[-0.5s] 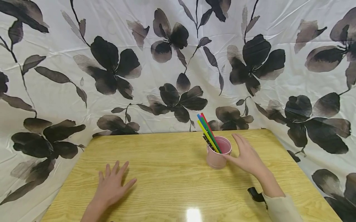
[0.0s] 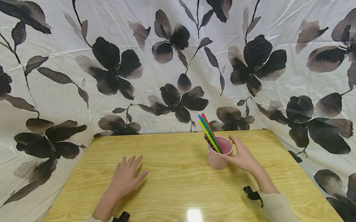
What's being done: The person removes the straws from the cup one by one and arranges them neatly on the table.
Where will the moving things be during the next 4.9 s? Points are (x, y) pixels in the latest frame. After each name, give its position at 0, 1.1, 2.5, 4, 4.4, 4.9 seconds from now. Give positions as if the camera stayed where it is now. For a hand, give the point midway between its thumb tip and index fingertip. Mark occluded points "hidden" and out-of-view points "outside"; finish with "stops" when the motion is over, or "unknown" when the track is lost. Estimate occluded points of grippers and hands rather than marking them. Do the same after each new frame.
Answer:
pink cup: (219, 154) (215, 155) (212, 159) stops
yellow straw: (210, 138) (205, 140) (202, 143) (154, 118) (145, 135) (151, 149)
blue straw: (204, 123) (199, 125) (196, 128) stops
red straw: (212, 133) (208, 135) (205, 137) stops
left hand: (140, 163) (162, 160) (191, 137) (140, 96) (141, 108) (147, 124)
right hand: (219, 145) (213, 148) (209, 146) stops

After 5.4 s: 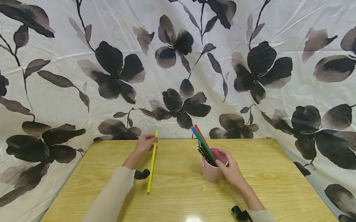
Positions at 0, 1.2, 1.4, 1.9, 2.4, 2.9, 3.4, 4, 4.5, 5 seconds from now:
yellow straw: (152, 162) (177, 165) (180, 165) (186, 164) (189, 164) (191, 165) stops
left hand: (152, 137) (175, 143) (177, 143) (182, 143) (183, 143) (184, 144) (186, 146) (186, 145) (187, 145) (185, 142)

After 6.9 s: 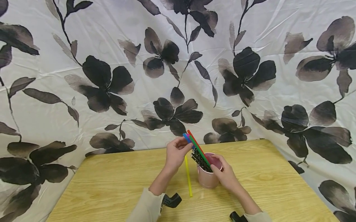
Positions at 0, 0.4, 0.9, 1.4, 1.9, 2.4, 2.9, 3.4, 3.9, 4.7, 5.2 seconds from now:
blue straw: (190, 142) (190, 143) (157, 127) (153, 140) (162, 156) (169, 166) (171, 171) (174, 173) (175, 173) (177, 172) (179, 173)
left hand: (186, 141) (178, 129) (143, 107) (142, 115) (153, 132) (161, 141) (167, 145) (172, 147) (173, 151) stops

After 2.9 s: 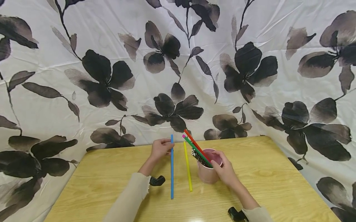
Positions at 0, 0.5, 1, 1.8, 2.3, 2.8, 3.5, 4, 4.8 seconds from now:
blue straw: (172, 167) (174, 168) (176, 168) (177, 168) stops
left hand: (168, 142) (172, 143) (173, 148) (174, 148) (175, 149) stops

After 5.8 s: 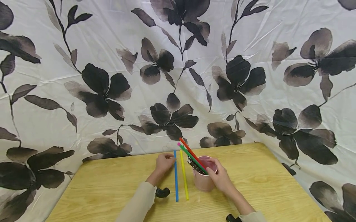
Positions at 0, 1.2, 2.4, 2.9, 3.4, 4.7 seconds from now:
red straw: (194, 155) (194, 156) (145, 129) (133, 152) (146, 170) (151, 179)
left hand: (170, 156) (181, 144) (130, 110) (131, 121) (144, 140) (153, 152)

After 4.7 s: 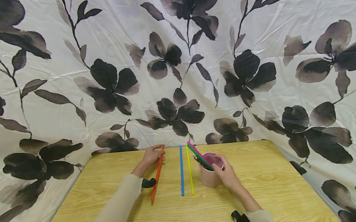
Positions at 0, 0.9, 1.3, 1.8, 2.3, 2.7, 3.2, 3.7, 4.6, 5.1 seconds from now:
red straw: (157, 174) (169, 173) (169, 173) (167, 172) (168, 172) (171, 173) stops
left hand: (159, 147) (164, 152) (166, 154) (167, 156) (167, 157) (169, 158) (169, 158) (170, 158) (171, 158) (165, 154)

